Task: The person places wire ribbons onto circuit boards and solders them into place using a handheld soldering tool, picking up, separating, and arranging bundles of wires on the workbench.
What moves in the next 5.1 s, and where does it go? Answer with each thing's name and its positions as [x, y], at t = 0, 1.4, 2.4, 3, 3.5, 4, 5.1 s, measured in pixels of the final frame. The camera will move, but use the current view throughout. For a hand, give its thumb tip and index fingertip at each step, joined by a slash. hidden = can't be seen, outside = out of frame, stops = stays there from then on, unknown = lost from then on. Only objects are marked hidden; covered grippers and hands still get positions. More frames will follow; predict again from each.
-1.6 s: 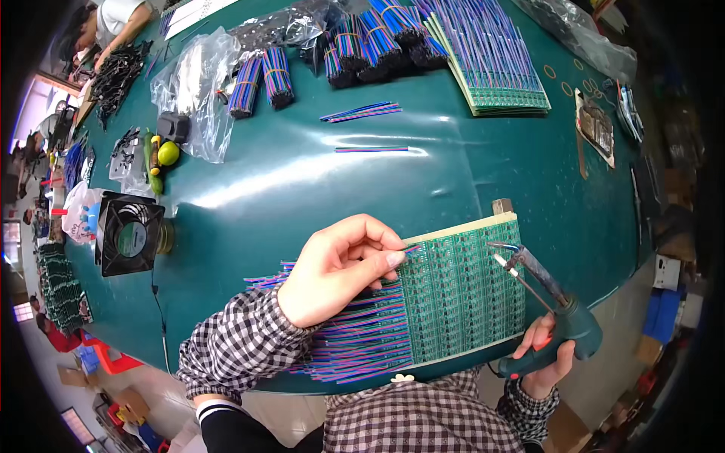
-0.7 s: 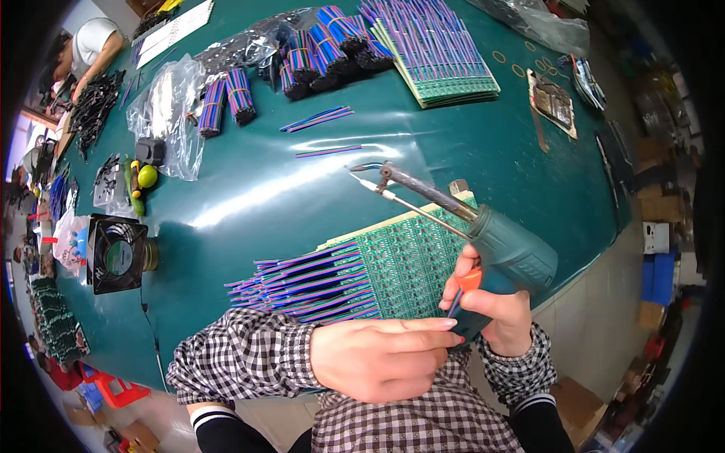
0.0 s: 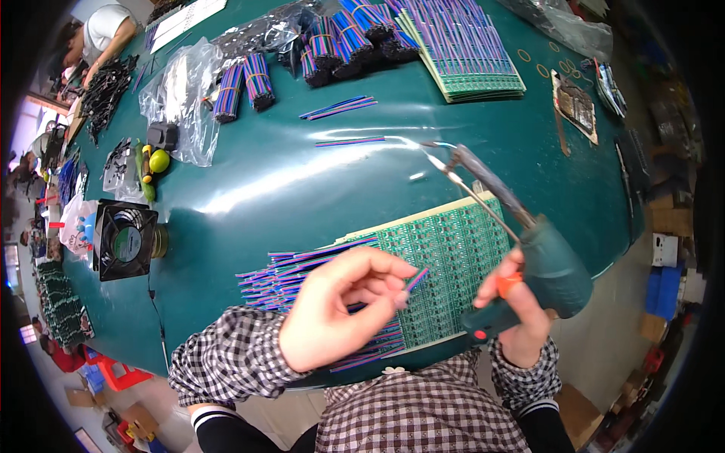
green soldering gun: [544, 251] [552, 294] [514, 305] [518, 305] stops
blue and pink wire ribbon: [412, 283] hidden hidden [403, 235] hidden hidden hidden
left hand: [397, 300]/[405, 269] [382, 262]/[399, 230] unknown
right hand: [510, 285]/[503, 252] [540, 328]/[522, 301] [483, 340]/[492, 312] [486, 343]/[502, 302] [485, 346]/[500, 307] stops

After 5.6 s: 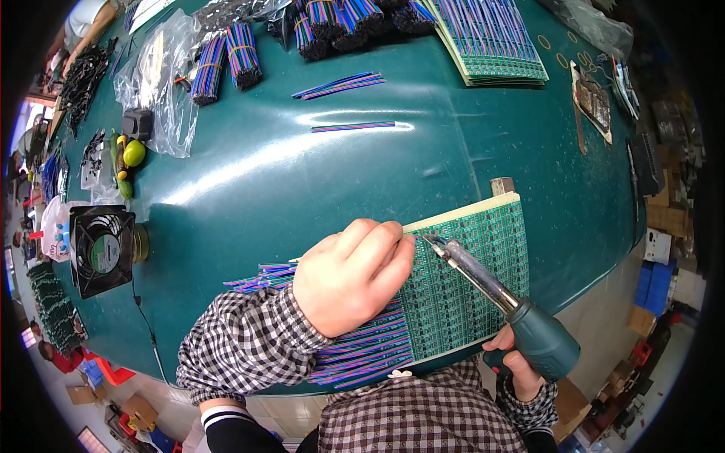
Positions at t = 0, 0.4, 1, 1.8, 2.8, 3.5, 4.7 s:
green soldering gun: [529, 318] [525, 316] [531, 319] [524, 321] [581, 282] [583, 277] [571, 305]
blue and pink wire ribbon: [353, 126] [353, 126] [353, 126] [353, 126] [360, 129] [324, 134] [415, 246]
right hand: [493, 361]/[509, 313] [490, 359]/[505, 315] [494, 362]/[509, 315] [489, 365]/[504, 322] [577, 316]/[550, 280] [586, 304]/[558, 275] [562, 339]/[540, 294]

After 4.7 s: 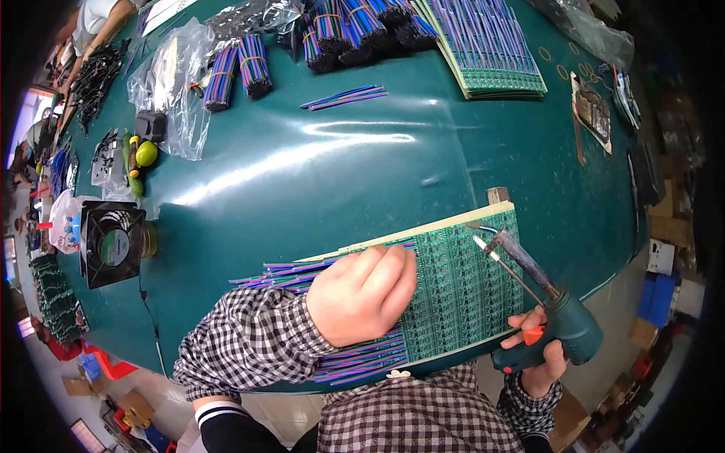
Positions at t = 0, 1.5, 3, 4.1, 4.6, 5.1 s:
green soldering gun: [565, 311] [525, 332] stops
right hand: [555, 345]/[535, 301] [489, 369]/[495, 344] [487, 373]/[495, 347] stops

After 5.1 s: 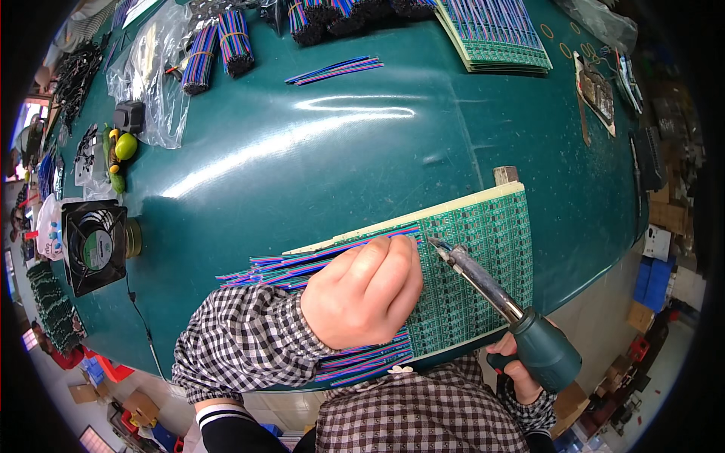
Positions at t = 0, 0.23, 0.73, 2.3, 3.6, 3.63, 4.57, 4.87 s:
green soldering gun: [532, 327] [533, 327] [529, 329] [532, 329] [579, 275] [579, 277] [572, 309] [551, 326]
blue and pink wire ribbon: [417, 239] [418, 240] [420, 242] hidden [371, 245] stops
blue and pink wire ribbon: hidden hidden hidden hidden [369, 119] [370, 120] [353, 119] [353, 119]
left hand: [390, 277]/[404, 244] [391, 268]/[410, 243] [390, 276]/[412, 242] [392, 274]/[414, 244] [360, 133]/[355, 118] [361, 136]/[356, 121] [396, 281]/[417, 246] [397, 285]/[413, 249]
right hand: [495, 368]/[499, 341] [497, 366]/[500, 337] [493, 369]/[498, 341] [493, 372]/[497, 344] [588, 294]/[556, 276] [587, 297]/[556, 278] [563, 342]/[540, 298] [529, 370]/[523, 319]

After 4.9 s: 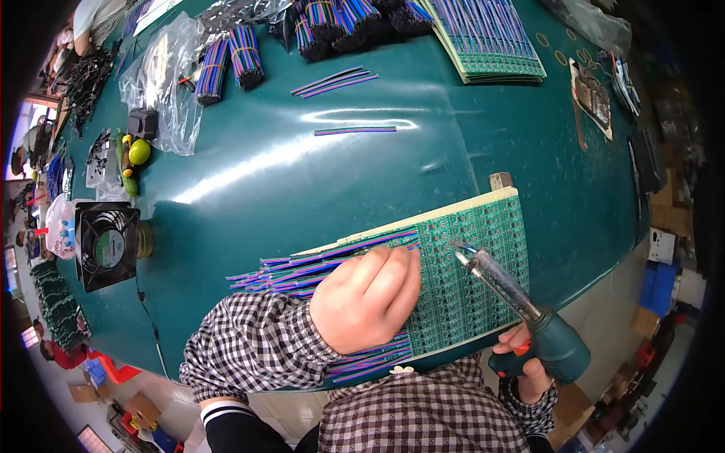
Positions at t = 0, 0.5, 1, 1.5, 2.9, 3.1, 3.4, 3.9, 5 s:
green soldering gun: [548, 327] [524, 335] [519, 334] [525, 336] [519, 337] stops
right hand: [526, 371]/[521, 322] [490, 373]/[497, 344] [484, 370]/[494, 340] [491, 372]/[499, 338] [481, 374]/[492, 346] [484, 375]/[494, 347] [486, 377]/[492, 350] [483, 376]/[489, 350] [485, 378]/[487, 355]

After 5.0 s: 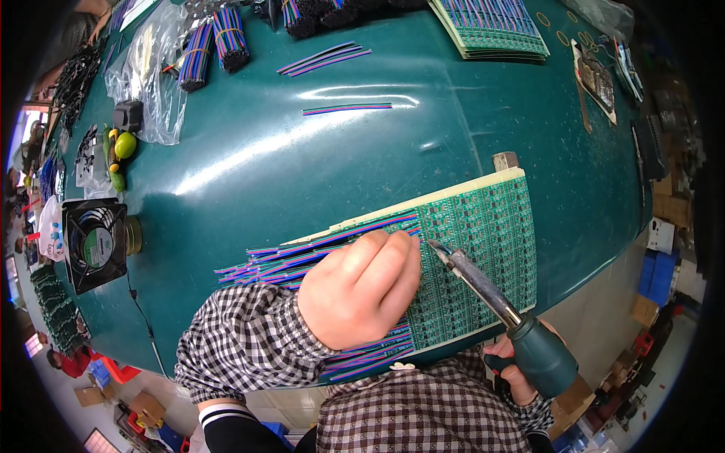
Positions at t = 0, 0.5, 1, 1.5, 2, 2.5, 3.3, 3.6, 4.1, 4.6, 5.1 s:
green soldering gun: [529, 333] [527, 333] [525, 332] [536, 333] [590, 289] [586, 271] [579, 300] [565, 314] [535, 332] [525, 332] [531, 334]
blue and pink wire ribbon: [413, 232] [411, 232] [411, 232] [412, 231] [370, 243] stops
blue and pink wire ribbon: [347, 108] [347, 108] [347, 108] [347, 108] [347, 108] [368, 116] [413, 241] stops
right hand: [491, 372]/[492, 347] [487, 372]/[491, 347] [486, 373]/[490, 347] [496, 371]/[498, 340] [586, 317]/[557, 283] [586, 299]/[556, 270] [572, 334]/[546, 294] [553, 356]/[528, 319] [505, 372]/[508, 340] [491, 370]/[500, 341] [500, 372]/[499, 340]

